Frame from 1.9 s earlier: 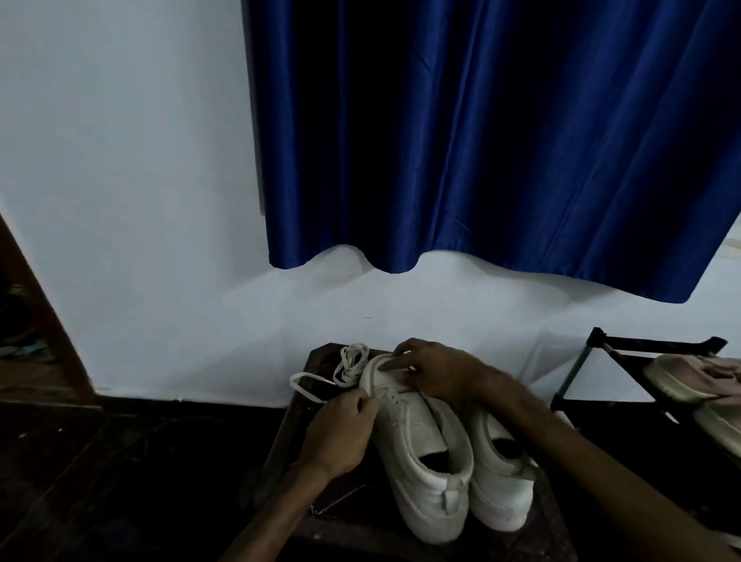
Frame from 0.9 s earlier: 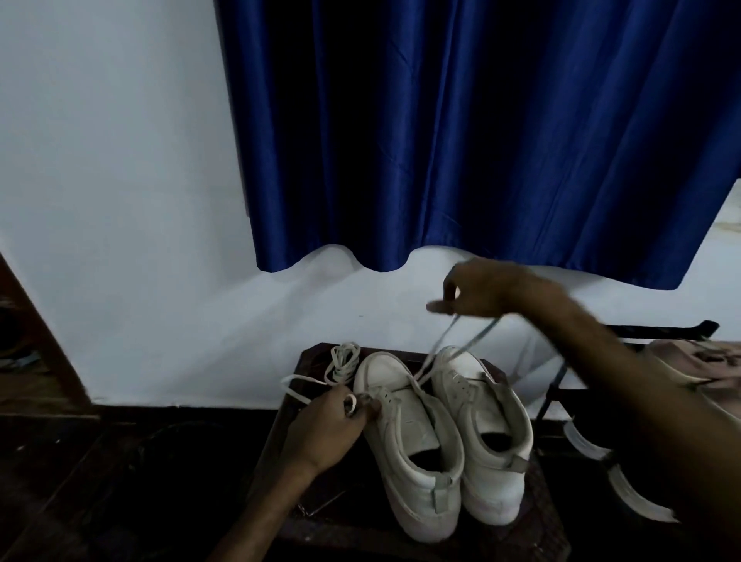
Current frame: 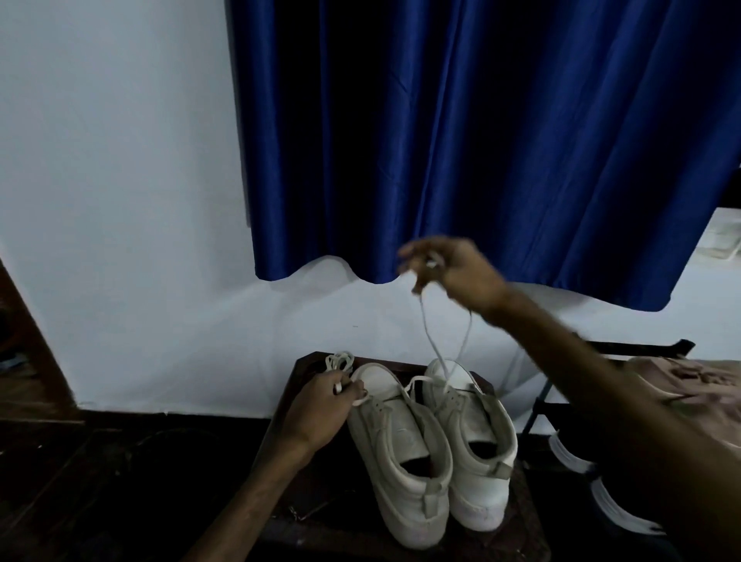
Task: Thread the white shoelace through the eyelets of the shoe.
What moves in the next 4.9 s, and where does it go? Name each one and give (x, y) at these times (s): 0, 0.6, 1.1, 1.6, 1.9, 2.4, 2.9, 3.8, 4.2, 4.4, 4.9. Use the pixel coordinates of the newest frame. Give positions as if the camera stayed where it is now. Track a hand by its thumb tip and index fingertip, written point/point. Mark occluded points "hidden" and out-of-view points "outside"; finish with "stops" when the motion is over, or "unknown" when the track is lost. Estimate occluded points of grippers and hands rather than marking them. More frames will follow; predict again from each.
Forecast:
long white shoelace: (438, 353) (341, 381) (346, 386) (429, 351) (431, 288) (475, 67) outside (360, 335) (413, 396) (400, 398) (401, 400)
left hand: (360, 380)/(356, 398) (302, 351)/(307, 372) (316, 358)/(308, 380) (313, 285)/(302, 296) (312, 139)/(332, 126) outside outside (350, 100)/(384, 127) (372, 382)/(361, 389) (364, 395)/(359, 393) (343, 387)/(341, 388)
right hand: (415, 267)/(403, 255) (393, 383)/(379, 368) (402, 358)/(401, 365) (454, 228)/(437, 228) (472, 59)/(452, 22) outside outside (385, 163)/(371, 184) (418, 315)/(406, 326) (392, 365)/(380, 370) (392, 371)/(385, 354)

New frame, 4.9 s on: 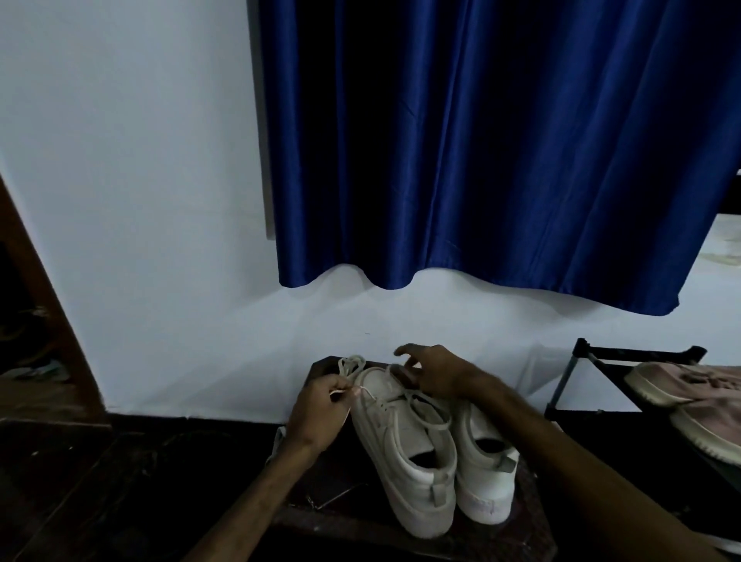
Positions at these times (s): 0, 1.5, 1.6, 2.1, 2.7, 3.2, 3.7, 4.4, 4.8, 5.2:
white sneaker: (405, 454) (404, 450) (405, 452) (381, 407) (381, 407) (381, 407) (381, 407) (407, 455) (385, 444) (385, 444)
long white shoelace: (412, 401) (408, 398) (409, 400) (427, 291) (446, 27) outside (437, 400) (369, 391) (423, 408) (432, 212)
left hand: (357, 388)/(355, 389) (349, 372)/(358, 367) (349, 373)/(360, 365) (345, 190)/(352, 186) outside outside (358, 280)/(355, 287) (351, 383)/(356, 388) (330, 313)/(353, 309) (333, 42)/(332, 10)
right hand: (404, 374)/(397, 359) (418, 377)/(396, 374) (419, 376)/(397, 376) (411, 188)/(403, 185) outside outside (461, 239)/(454, 238) (395, 386)/(388, 379) (429, 319)/(410, 306) (402, 68)/(395, 76)

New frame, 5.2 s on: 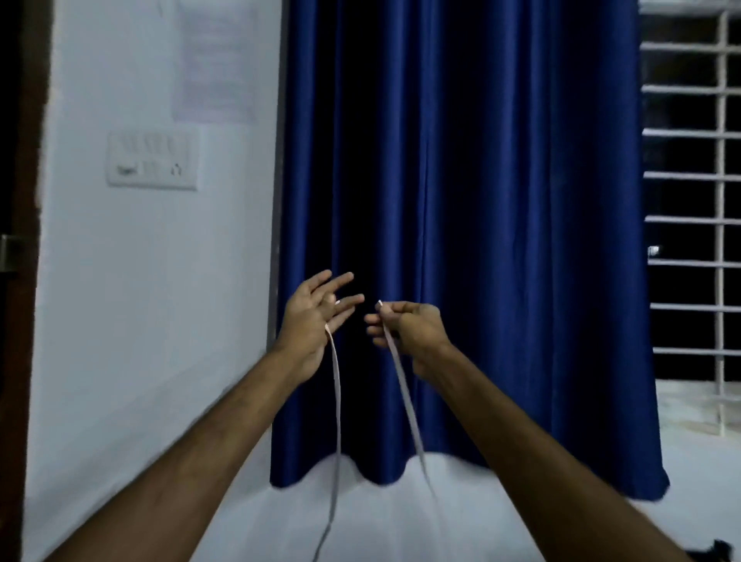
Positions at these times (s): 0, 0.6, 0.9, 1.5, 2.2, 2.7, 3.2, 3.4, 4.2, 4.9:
long white shoelace: (410, 411) (379, 319) (377, 327) (396, 298) (405, 287) (401, 290) (471, 401) (531, 479) outside outside
left hand: (331, 296)/(331, 276) (357, 161)/(318, 132) (377, 165)/(336, 138) (389, 168)/(397, 174) (386, 135)/(385, 136) (389, 133)/(390, 132) (295, 228)/(304, 224) (304, 361)/(312, 362) outside outside
right hand: (379, 308)/(374, 311) (367, 182)/(364, 182) (368, 183)/(372, 197) (398, 168)/(394, 172) (407, 138)/(407, 136) (403, 139)/(403, 131) (494, 195)/(490, 196) (457, 323)/(460, 329) outside outside

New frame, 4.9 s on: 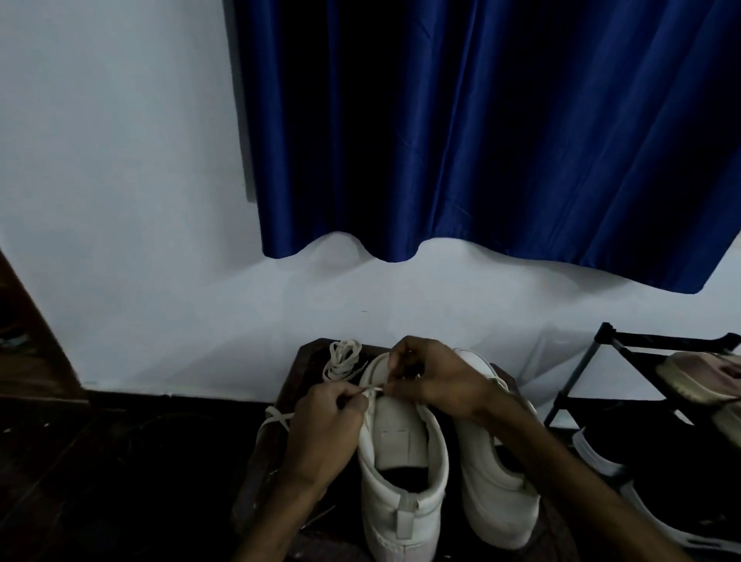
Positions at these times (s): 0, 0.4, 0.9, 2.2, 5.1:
long white shoelace: (373, 392) (365, 393) (289, 418) (344, 399) (283, 429)
left hand: (368, 391)/(376, 397) (361, 396)/(371, 394) (373, 398)/(376, 398) (307, 402)/(319, 405) (342, 510)/(334, 491)
right hand: (385, 392)/(390, 374) (377, 397)/(390, 367) (383, 395)/(384, 373) (392, 412)/(397, 406) (317, 297)/(317, 292)

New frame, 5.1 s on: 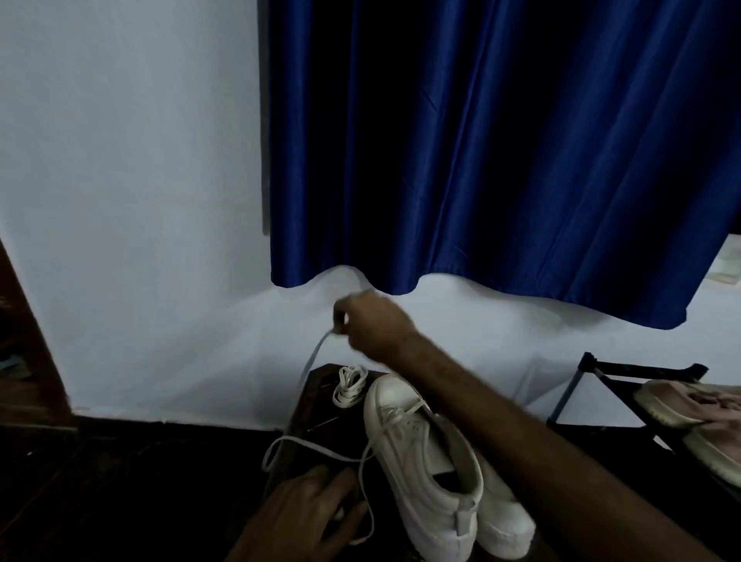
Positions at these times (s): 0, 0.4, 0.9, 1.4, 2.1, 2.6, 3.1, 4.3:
white sneaker: (423, 469) (423, 469) (423, 469) (435, 474) (435, 477) (382, 475) (391, 464) (396, 476)
long white shoelace: (307, 445) (346, 331) (342, 459) (314, 447) (316, 455) (317, 471) (323, 469) (438, 429)
left hand: (363, 521)/(355, 503) (355, 405)/(359, 398) (366, 299)/(372, 323) (418, 401)/(420, 406) (424, 403)/(417, 405) (412, 413)/(412, 412) (432, 412)/(402, 420) (421, 430)/(418, 427)
right hand: (341, 324)/(340, 319) (383, 256)/(381, 246) (380, 310)/(388, 298) (443, 408)/(436, 413) (442, 415)/(435, 421) (406, 419)/(423, 437) (434, 422)/(431, 423) (437, 421)/(468, 421)

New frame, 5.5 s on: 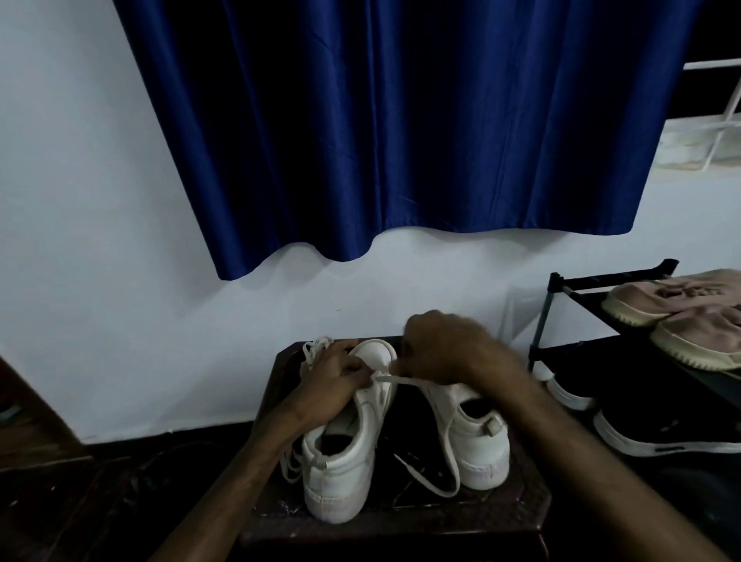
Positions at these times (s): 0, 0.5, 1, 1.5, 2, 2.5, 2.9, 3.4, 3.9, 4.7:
white sneaker: (346, 435) (345, 434) (347, 431) (345, 432) (346, 433) (369, 418) (365, 415) stops
long white shoelace: (421, 387) (412, 377) (439, 355) (402, 384) (488, 373) (483, 371) (378, 269) (417, 215) (397, 343) (343, 361)
left hand: (376, 377)/(382, 369) (379, 377)/(376, 373) (374, 373)/(374, 376) (372, 374)/(376, 371) (340, 378)/(340, 386) (323, 364)/(324, 372) (351, 265)/(362, 263) (329, 245)/(347, 271) (366, 278)/(359, 290) (335, 371)/(342, 382)
right hand: (388, 368)/(410, 346) (408, 373)/(426, 351) (460, 354)/(467, 347) (409, 380)/(411, 363) (388, 376)/(396, 370) (385, 347)/(396, 344) (384, 135)/(364, 121) (464, 188)/(446, 160) (369, 285)/(355, 295) (355, 358)/(356, 359)

